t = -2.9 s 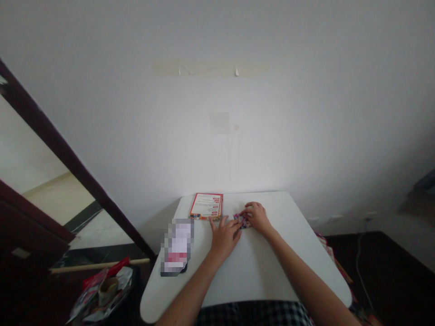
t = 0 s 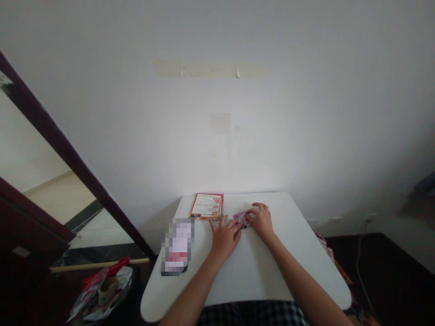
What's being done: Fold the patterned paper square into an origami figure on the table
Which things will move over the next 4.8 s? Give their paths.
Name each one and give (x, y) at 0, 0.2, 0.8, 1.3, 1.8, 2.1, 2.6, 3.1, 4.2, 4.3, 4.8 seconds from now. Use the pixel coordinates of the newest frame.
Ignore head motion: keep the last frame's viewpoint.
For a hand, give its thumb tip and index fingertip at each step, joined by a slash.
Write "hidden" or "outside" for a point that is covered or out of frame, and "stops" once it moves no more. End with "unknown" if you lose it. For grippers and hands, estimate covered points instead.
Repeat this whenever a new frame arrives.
right hand: (248, 215)/(247, 214) (247, 217)/(246, 214) (248, 223)/(246, 214) (248, 225)/(247, 215) (251, 223)/(249, 223) (249, 227)/(247, 225) (249, 218)/(248, 218) (250, 214)/(248, 213) (247, 217)/(247, 214) (247, 218)/(247, 214) (248, 226)/(247, 214)

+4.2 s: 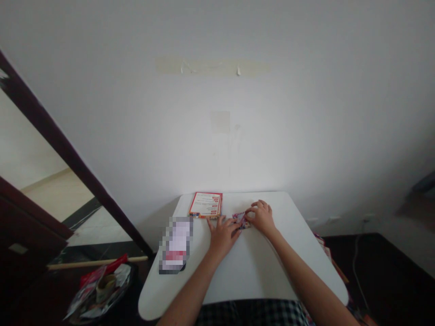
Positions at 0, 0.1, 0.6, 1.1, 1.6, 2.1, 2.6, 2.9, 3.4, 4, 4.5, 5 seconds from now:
patterned origami paper: (241, 219) (241, 219) (240, 219) (240, 219) (239, 219) (242, 220) (250, 217) (248, 220) (245, 225) stops
left hand: (240, 231)/(242, 225) (240, 231)/(242, 225) (239, 231)/(242, 225) (238, 230)/(241, 223) (237, 226)/(239, 222) (238, 225)/(241, 225) (234, 224)/(236, 218) (237, 229)/(240, 218) (240, 232)/(241, 223) (240, 231)/(241, 220) stops
right hand: (246, 216)/(246, 213) (246, 217)/(246, 213) (246, 225)/(246, 213) (247, 225)/(247, 213) (248, 228)/(244, 219) (247, 227)/(244, 224) (257, 215)/(256, 211) (254, 216)/(254, 215) (251, 222)/(248, 214) (249, 223)/(247, 217) (250, 223)/(247, 218) (257, 225)/(247, 220)

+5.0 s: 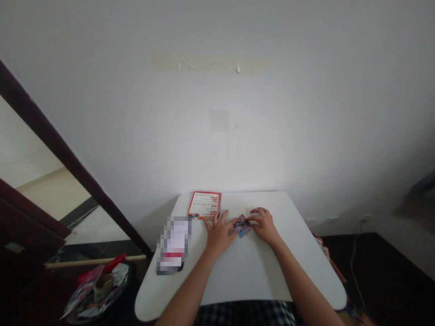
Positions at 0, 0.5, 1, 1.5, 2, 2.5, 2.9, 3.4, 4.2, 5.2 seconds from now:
right hand: (256, 225)/(246, 220) (252, 224)/(246, 219) (257, 223)/(248, 219) (249, 222)/(248, 215) (248, 222)/(247, 220) (246, 221)/(247, 220) stops

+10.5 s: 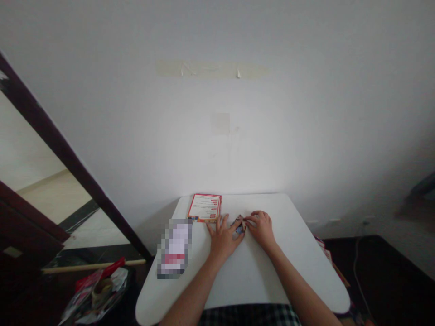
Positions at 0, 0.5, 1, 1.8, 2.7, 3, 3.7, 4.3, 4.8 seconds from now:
right hand: (247, 222)/(245, 219) (246, 221)/(247, 220) (246, 220)/(247, 220) (249, 219)/(249, 218) (248, 223)/(246, 221) (248, 223)/(246, 223) (247, 227)/(245, 227) stops

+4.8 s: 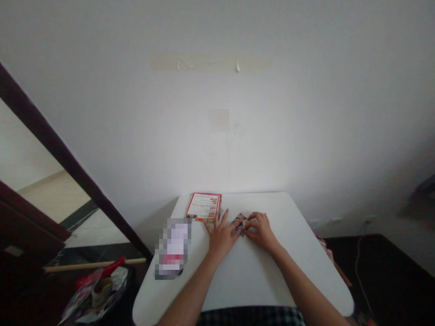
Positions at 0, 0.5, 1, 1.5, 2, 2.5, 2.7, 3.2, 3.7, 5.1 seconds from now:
right hand: (246, 230)/(245, 229) (246, 221)/(244, 218) (246, 221)/(246, 221) (246, 221)/(245, 221) (245, 220)/(246, 219) (248, 217)/(247, 216) (247, 222)/(246, 221) (244, 225)/(243, 224) (245, 227)/(242, 225) (248, 216)/(246, 213)

